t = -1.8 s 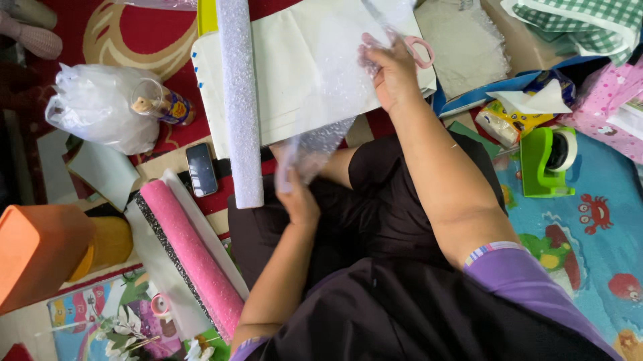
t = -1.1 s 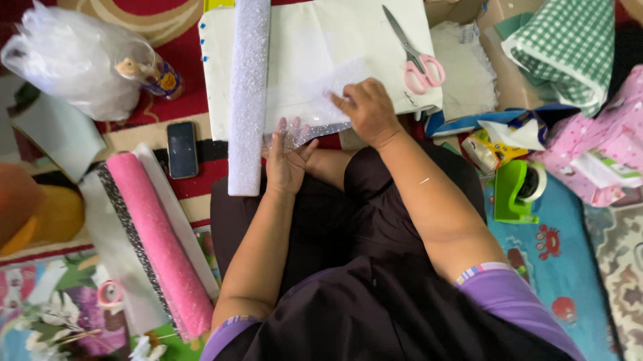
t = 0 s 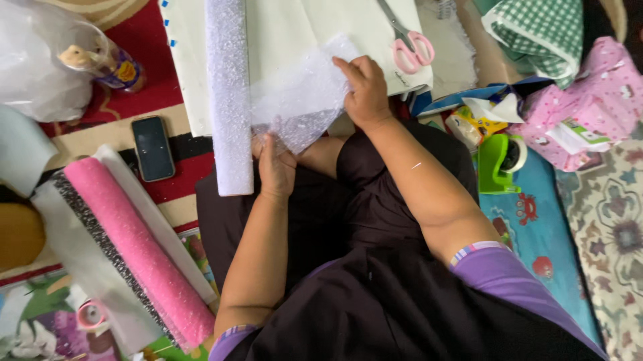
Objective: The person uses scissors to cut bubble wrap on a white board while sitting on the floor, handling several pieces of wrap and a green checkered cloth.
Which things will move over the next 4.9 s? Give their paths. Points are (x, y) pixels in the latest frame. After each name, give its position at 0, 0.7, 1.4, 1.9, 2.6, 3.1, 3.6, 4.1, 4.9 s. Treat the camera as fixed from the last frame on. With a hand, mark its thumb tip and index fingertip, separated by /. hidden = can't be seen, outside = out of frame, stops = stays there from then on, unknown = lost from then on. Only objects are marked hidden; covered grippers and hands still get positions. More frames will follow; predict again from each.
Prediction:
white speckled mesh sheet: (306, 98) (313, 85) (302, 90) (308, 87) (310, 90) (305, 101) (311, 93) (317, 94) (315, 98)
left hand: (264, 132)/(267, 117) (281, 130)/(286, 116) (281, 129)/(284, 114) (281, 133)/(289, 114) (285, 134)/(287, 112) (272, 129)/(281, 115) (270, 129)/(279, 117) (270, 128)/(280, 118) (275, 131)/(280, 119)
right hand: (355, 83)/(326, 56) (301, 131)/(284, 108) (282, 140)/(262, 128) (368, 42)/(368, 30) (358, 72)/(340, 50) (329, 80)/(327, 77) (293, 126)/(276, 116) (309, 126)/(288, 116) (306, 155)/(289, 131)

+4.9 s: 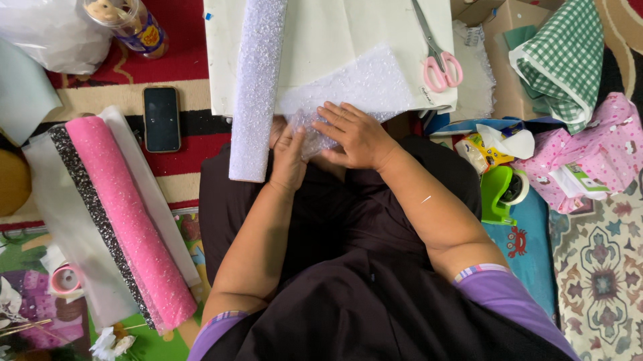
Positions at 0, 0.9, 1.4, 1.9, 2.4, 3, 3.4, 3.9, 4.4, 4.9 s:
pink-handled scissors: (434, 49) (434, 49) (434, 49) (439, 47) (450, 54) (538, 143) (463, 202) (441, 195) (444, 191) (437, 195)
white speckled mesh sheet: (344, 98) (340, 105) (349, 100) (351, 105) (375, 108) (341, 65) (322, 74) (333, 116) (341, 111) (338, 111)
left hand: (299, 123)/(305, 113) (307, 130)/(306, 113) (311, 124)/(313, 115) (323, 129)/(284, 104) (338, 134)/(347, 132) (290, 132)/(293, 115) (276, 138)/(281, 126) (265, 135)/(272, 127) (266, 136)/(268, 129) (264, 136)/(267, 131)
right hand: (323, 153)/(311, 126) (363, 104)/(377, 66) (426, 118)/(441, 109) (417, 74)/(445, 55) (442, 78)/(457, 85) (596, 210)/(465, 190) (529, 261)/(422, 242) (500, 250)/(395, 228) (476, 233)/(396, 226) (462, 235)/(401, 237)

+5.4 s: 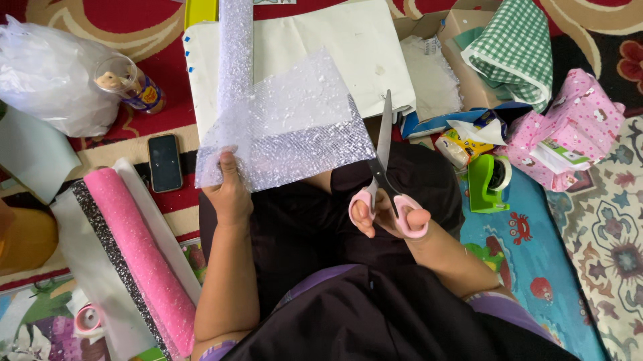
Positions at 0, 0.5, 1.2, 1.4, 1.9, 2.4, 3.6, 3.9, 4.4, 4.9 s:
pink-handled scissors: (380, 175) (375, 183) (385, 177) (381, 178) (399, 159) (380, 185) (389, 160) (384, 94) (387, 76) (392, 77)
white speckled mesh sheet: (289, 128) (278, 129) (299, 141) (298, 139) (288, 147) (272, 137) (291, 151) (276, 138) (312, 98) (306, 100)
left hand: (227, 157)/(230, 151) (220, 158)/(226, 153) (234, 160)/(235, 156) (235, 161)/(235, 157) (225, 161)/(227, 158) (216, 157)/(221, 157) (235, 161)/(235, 159) (238, 159)/(241, 158) (288, 107)/(289, 106) (293, 131)/(294, 125)
right hand: (416, 219)/(363, 222) (405, 222)/(360, 229) (412, 221)/(359, 220) (423, 224)/(360, 217) (424, 212)/(371, 210) (422, 231)/(367, 225) (416, 206)/(374, 213) (375, 112)/(383, 132) (389, 93)/(398, 88) (365, 99)/(366, 96)

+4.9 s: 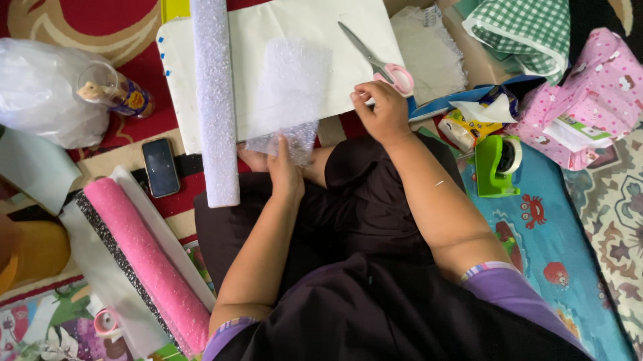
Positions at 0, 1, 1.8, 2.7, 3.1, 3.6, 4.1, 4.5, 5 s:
white speckled mesh roll: (216, 98) (216, 98) (216, 98) (216, 98) (216, 98) (197, 81) (245, 91) (239, 123) (239, 123)
white speckled mesh sheet: (289, 98) (298, 54) (340, 147) (339, 198) (340, 196) (334, 196) (332, 176) (386, 138) (370, 136)
white speckled mesh sheet: hidden (279, 105) (266, 110) (299, 88) (301, 96) stops
left hand: (277, 134)/(279, 125) (273, 131)/(282, 122) (283, 146)/(278, 131) (289, 139)/(308, 108) (268, 132)/(239, 108) (230, 165)/(195, 131) (267, 165)/(228, 132) (263, 181)/(308, 156) (315, 194)/(329, 166)
right hand: (350, 93)/(352, 90) (311, 49)/(315, 21) (370, 111)/(376, 101) (331, 160)/(317, 116) (332, 156)/(323, 113) (327, 153)/(321, 111) (345, 141)/(333, 99) (422, 100)/(414, 69) (422, 113)/(440, 89)

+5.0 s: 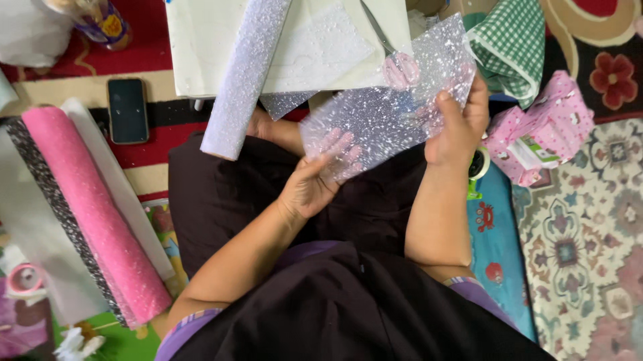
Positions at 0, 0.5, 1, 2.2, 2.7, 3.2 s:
white speckled mesh sheet: (390, 110) (353, 118) (304, 130) (324, 148) stops
left hand: (324, 159)/(339, 135) (330, 147)/(319, 134) (320, 149)/(310, 144) (295, 151)/(317, 140) (289, 153)/(315, 137) (303, 160)/(314, 153)
right hand: (443, 97)/(465, 78) (430, 122)/(431, 92) (364, 140)/(326, 146) (374, 153)/(337, 139) (374, 153)/(339, 138) (420, 198)/(400, 98)

